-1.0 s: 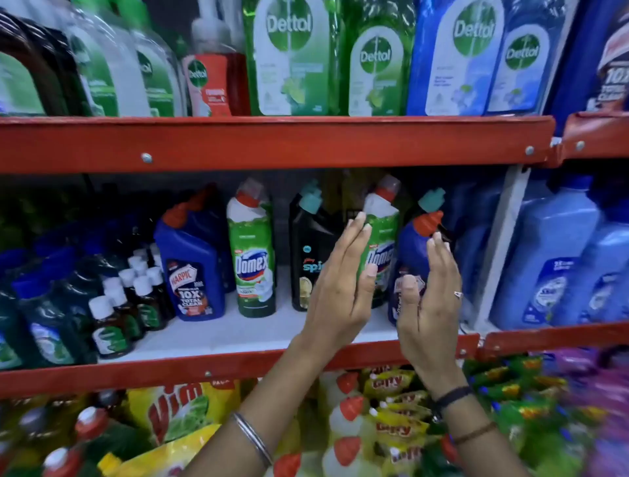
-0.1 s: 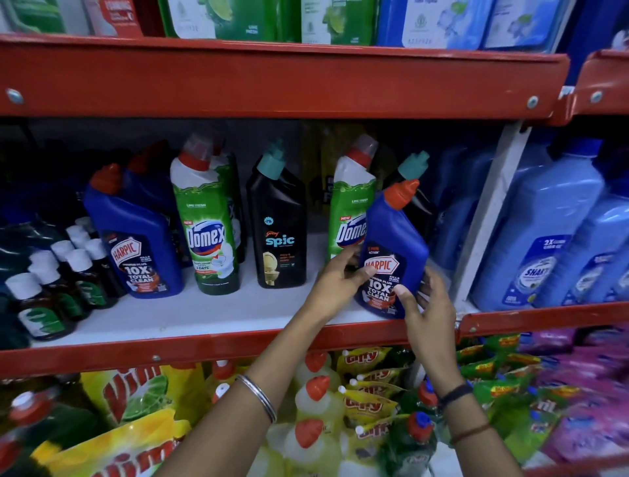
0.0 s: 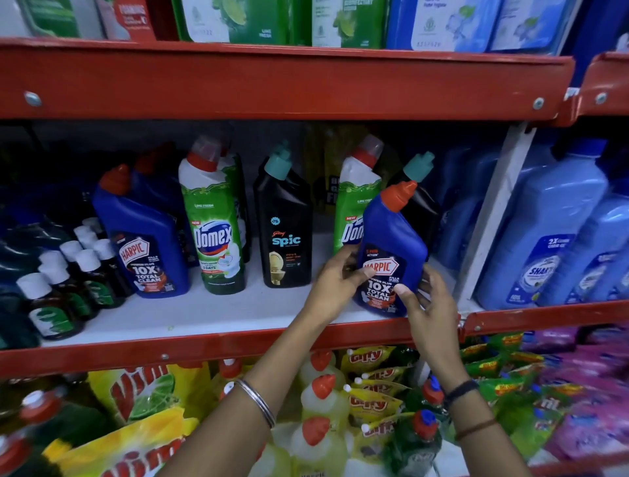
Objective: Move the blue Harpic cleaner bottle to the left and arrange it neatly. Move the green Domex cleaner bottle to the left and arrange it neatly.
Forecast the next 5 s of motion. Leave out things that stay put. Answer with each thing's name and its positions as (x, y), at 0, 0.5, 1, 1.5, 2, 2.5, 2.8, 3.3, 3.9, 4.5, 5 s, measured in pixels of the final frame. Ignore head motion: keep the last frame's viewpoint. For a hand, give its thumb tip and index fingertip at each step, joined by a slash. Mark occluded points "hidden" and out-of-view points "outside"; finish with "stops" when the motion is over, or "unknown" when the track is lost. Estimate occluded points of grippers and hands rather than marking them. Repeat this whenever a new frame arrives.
blue Harpic cleaner bottle: (390, 254) (255, 249) (135, 259) (121, 262) (115, 264) stops
green Domex cleaner bottle: (355, 209) (355, 209) (355, 209) (355, 209) (355, 209) (355, 209) (358, 211) (348, 226) (242, 234) (201, 239) (202, 241)
left hand: (371, 269)/(369, 250) (235, 270)/(231, 250) (112, 280)/(111, 260) (95, 283)/(85, 252) (156, 274)/(153, 247) (341, 257)/(340, 229) (342, 247)/(336, 216) (327, 268)/(321, 222) (225, 285)/(200, 240) (190, 287)/(154, 245) (229, 297)/(206, 257)
right hand: (398, 282)/(409, 259) (271, 284)/(282, 256) (155, 293)/(172, 259) (140, 293)/(162, 262) (233, 277)/(238, 260) (359, 259)/(367, 230) (362, 258)/(363, 227) (348, 264)/(363, 235) (245, 280)/(266, 250) (211, 281)/(230, 251) (273, 277)/(285, 257)

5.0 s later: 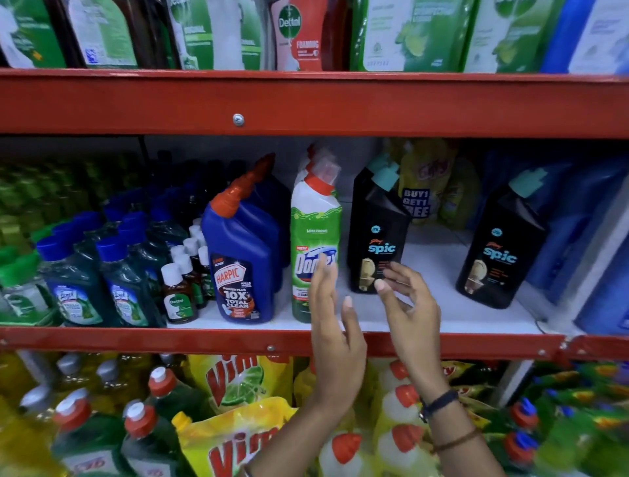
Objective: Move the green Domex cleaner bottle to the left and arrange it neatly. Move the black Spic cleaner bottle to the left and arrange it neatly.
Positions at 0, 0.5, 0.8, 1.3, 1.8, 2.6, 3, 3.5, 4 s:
black Spic cleaner bottle: (502, 243) (502, 243) (500, 242) (475, 245) (396, 253) (393, 252) (390, 252) stops
left hand: (346, 297)/(331, 259) (471, 271)/(453, 247) (476, 266)/(467, 245) (451, 270)/(445, 247) (379, 285)/(362, 241) (364, 273)/(364, 243) (358, 271)/(359, 244) (292, 279)/(290, 253) (284, 275)/(288, 251)
right hand: (379, 282)/(389, 263) (505, 274)/(539, 257) (501, 273)/(517, 256) (476, 278)/(490, 253) (402, 289)/(407, 260) (438, 273)/(410, 260) (438, 273)/(413, 261) (349, 281)/(336, 254) (348, 274)/(329, 255)

